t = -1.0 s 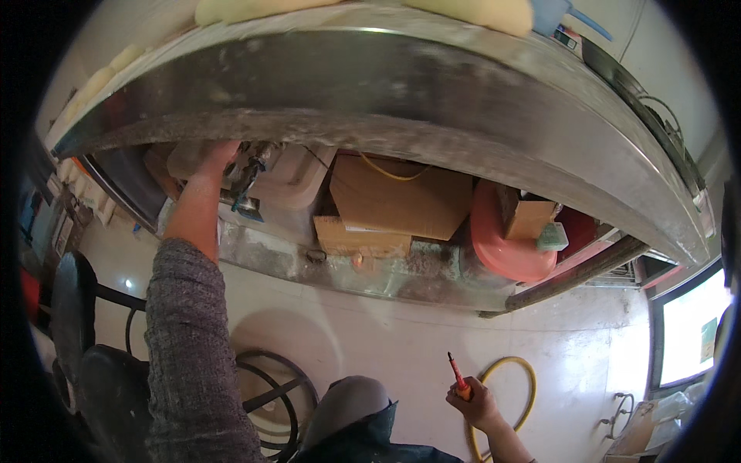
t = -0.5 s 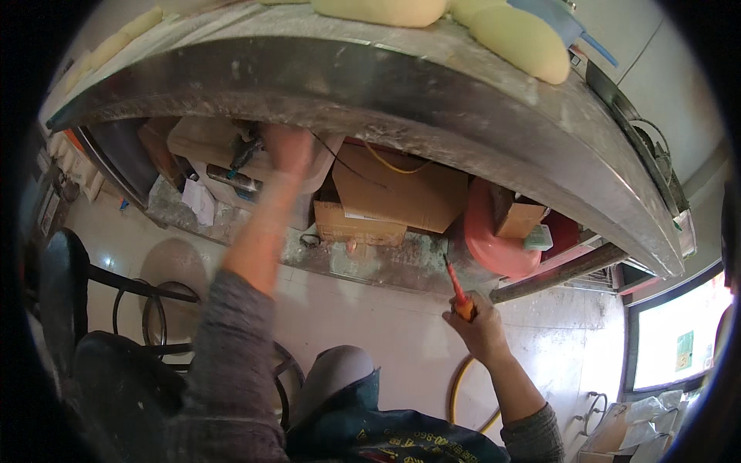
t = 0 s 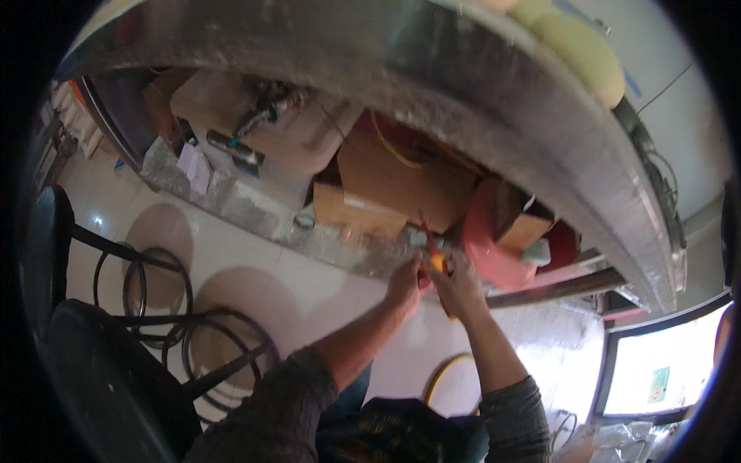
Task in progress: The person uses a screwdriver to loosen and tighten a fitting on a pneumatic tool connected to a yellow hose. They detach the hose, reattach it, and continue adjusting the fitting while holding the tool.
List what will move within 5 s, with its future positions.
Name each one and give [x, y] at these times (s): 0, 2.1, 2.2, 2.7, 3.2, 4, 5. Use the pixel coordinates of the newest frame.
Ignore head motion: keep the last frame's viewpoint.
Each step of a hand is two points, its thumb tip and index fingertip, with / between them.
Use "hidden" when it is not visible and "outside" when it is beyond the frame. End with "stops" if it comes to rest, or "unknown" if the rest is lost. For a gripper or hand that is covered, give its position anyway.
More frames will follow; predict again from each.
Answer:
red and orange screwdriver: [437, 259] [262, 298] [263, 298] [264, 296] [290, 277] [311, 306] [328, 358]
yellow hose with blue end: [443, 368] hidden hidden [520, 77] [459, 113] [395, 257] [441, 286]
left hand: [419, 256]/[427, 257] [261, 268]/[271, 283] [261, 269]/[271, 284] [264, 259]/[276, 274] [282, 256]/[296, 270] [318, 314]/[305, 317] [335, 223]/[340, 201]
right hand: [428, 272]/[440, 253] [516, 114]/[525, 120] [516, 113]/[525, 118] [516, 79]/[526, 87] [461, 29]/[464, 21] [340, 263]/[343, 251] [388, 313]/[390, 285]

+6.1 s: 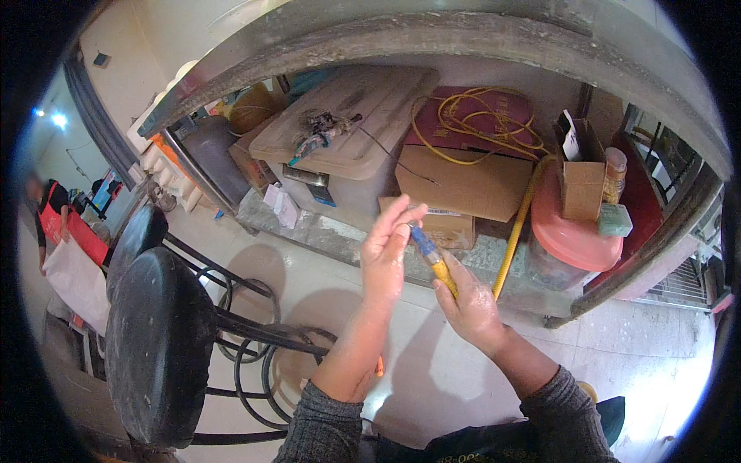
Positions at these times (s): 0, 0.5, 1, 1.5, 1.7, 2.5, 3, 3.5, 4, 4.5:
yellow hose with blue end: [501, 280] [507, 278] [508, 279] [511, 275] [510, 276] [508, 276] [512, 285] [495, 279] [464, 302] [442, 286]
small metal hose clamp: [411, 225] [408, 225] [417, 229] [420, 226] [420, 228] [421, 231] [422, 229] [408, 222] [382, 251] [360, 245]
left hand: [402, 225]/[400, 198] [400, 220]/[392, 193] [411, 229]/[418, 210] [424, 236]/[422, 207] [424, 239]/[425, 212] [426, 239]/[430, 217] [426, 238]/[431, 215] [410, 227]/[411, 211] [370, 245]/[381, 240] [351, 244]/[361, 241]
right hand: [437, 283]/[446, 253] [434, 279]/[448, 247] [438, 276]/[449, 242] [443, 269]/[452, 241] [443, 271]/[452, 244] [442, 272]/[451, 249] [441, 269]/[452, 244] [427, 265]/[441, 242] [387, 296]/[389, 266] [376, 373]/[377, 359]

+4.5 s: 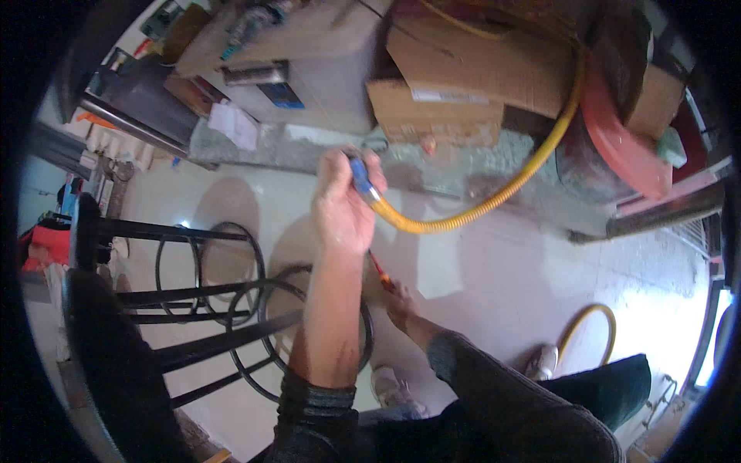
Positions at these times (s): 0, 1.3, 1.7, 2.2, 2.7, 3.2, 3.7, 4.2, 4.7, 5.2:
red and orange screwdriver: [384, 279] [573, 252] [568, 245] [572, 246] [573, 250] [580, 250] [572, 252] [574, 250] [585, 242] [576, 252]
yellow hose with blue end: [486, 208] [588, 190] [585, 185] [587, 184] [585, 184] [583, 180] [585, 175] [586, 171] stops
small metal hose clamp: [352, 155] [521, 161] [521, 161] [523, 162] [524, 164] [525, 171] [530, 173] stops
left hand: [337, 156]/[352, 148] [513, 161]/[525, 156] [513, 159]/[525, 156] [514, 160]/[529, 156] [516, 163]/[530, 162] [524, 175]/[530, 174] [529, 177]/[540, 172] stops
right hand: [386, 306]/[384, 288] [602, 291]/[586, 248] [602, 287]/[580, 246] [605, 288]/[584, 247] [614, 281]/[577, 255] [599, 294]/[606, 250] [602, 273]/[568, 269] [590, 283]/[590, 253] [599, 274]/[617, 241] [580, 295]/[607, 254]

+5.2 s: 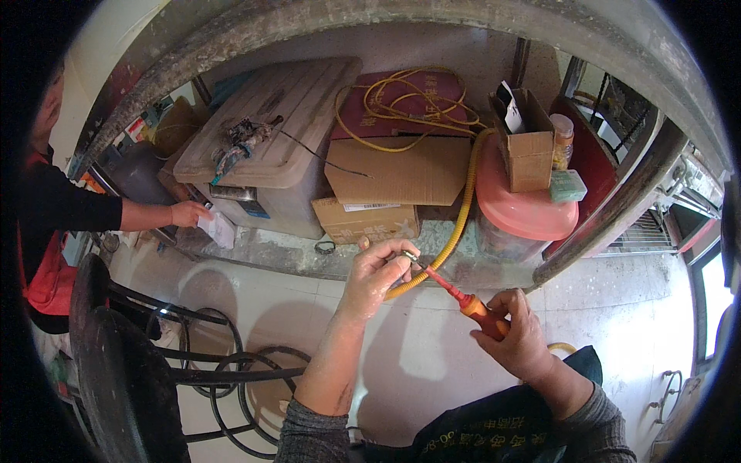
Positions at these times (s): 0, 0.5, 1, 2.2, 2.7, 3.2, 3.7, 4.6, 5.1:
red and orange screwdriver: [469, 303] [467, 307] [465, 314] [473, 320] [475, 308] [472, 317] [468, 317] [491, 295] [481, 298]
yellow hose with blue end: [454, 241] [454, 239] [454, 237] [459, 234] [458, 232] [458, 231] [459, 232] [462, 228] [458, 238]
small metal hose clamp: [410, 256] [411, 257] [411, 256] [422, 263] [426, 260] [426, 261] [424, 262] [437, 258] [424, 268]
left hand: [406, 260]/[416, 254] [407, 262]/[417, 256] [407, 262]/[418, 256] [417, 266]/[429, 255] [421, 264]/[432, 255] [423, 266]/[433, 259] [419, 266]/[430, 258] [441, 267]/[442, 254] [433, 273]/[434, 273]
right hand: [477, 334]/[491, 298] [485, 326]/[473, 316] [486, 330]/[465, 322] [488, 327]/[459, 332] [480, 330]/[486, 304] [469, 337]/[477, 301] [477, 329]/[461, 326] [494, 310]/[501, 288] [488, 315]/[493, 290]

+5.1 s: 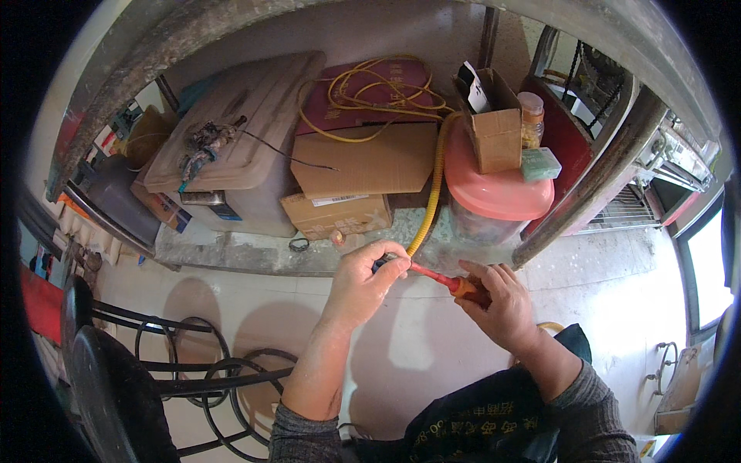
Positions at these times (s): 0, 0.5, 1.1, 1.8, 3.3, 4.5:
red and orange screwdriver: [456, 285] [453, 279] [446, 275] [443, 280] [447, 289] [468, 262]
small metal hose clamp: [394, 258] [383, 249] [375, 239] [375, 241] [380, 244] [456, 279]
left hand: [403, 263]/[405, 262] [379, 251]/[398, 244] [369, 243]/[364, 234] [368, 243]/[364, 236] [371, 246]/[369, 238] [447, 277]/[448, 254]
right hand: [466, 301]/[468, 275] [485, 287]/[464, 283] [466, 306]/[468, 277] [466, 306]/[460, 284] [466, 313]/[457, 297] [455, 292]/[464, 279]

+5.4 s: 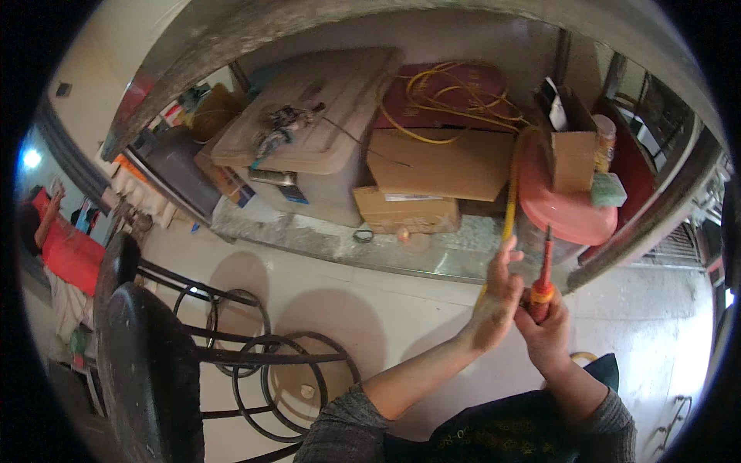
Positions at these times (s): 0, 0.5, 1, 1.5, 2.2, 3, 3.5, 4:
red and orange screwdriver: [542, 289] [569, 270] [564, 275] [560, 275] [558, 274] [549, 274] [549, 296] [548, 304]
yellow hose with blue end: [508, 229] [486, 254] [479, 249] [478, 250] [495, 246] [486, 262] [490, 257] [493, 258]
small metal hose clamp: [535, 286] [545, 281] [537, 288] [535, 291] [534, 286] [528, 280] [527, 304] [525, 313]
metal valve tool with teal tip and black wire: [286, 125] [286, 125] [286, 125] [286, 125] [286, 125] [286, 125] [284, 126] [344, 141]
left hand: [514, 278]/[508, 240] [521, 301]/[526, 301] [511, 306]/[516, 295] [511, 311]/[514, 292] [514, 302]/[517, 280] [404, 229]/[404, 215] [261, 148]/[279, 150] [364, 160]/[366, 155]
right hand: [512, 307]/[522, 292] [546, 289]/[549, 276] [535, 300]/[538, 281] [532, 307]/[531, 284] [534, 298]/[537, 276] [530, 294]/[526, 281] [530, 321]/[525, 306] [521, 328]/[525, 311]

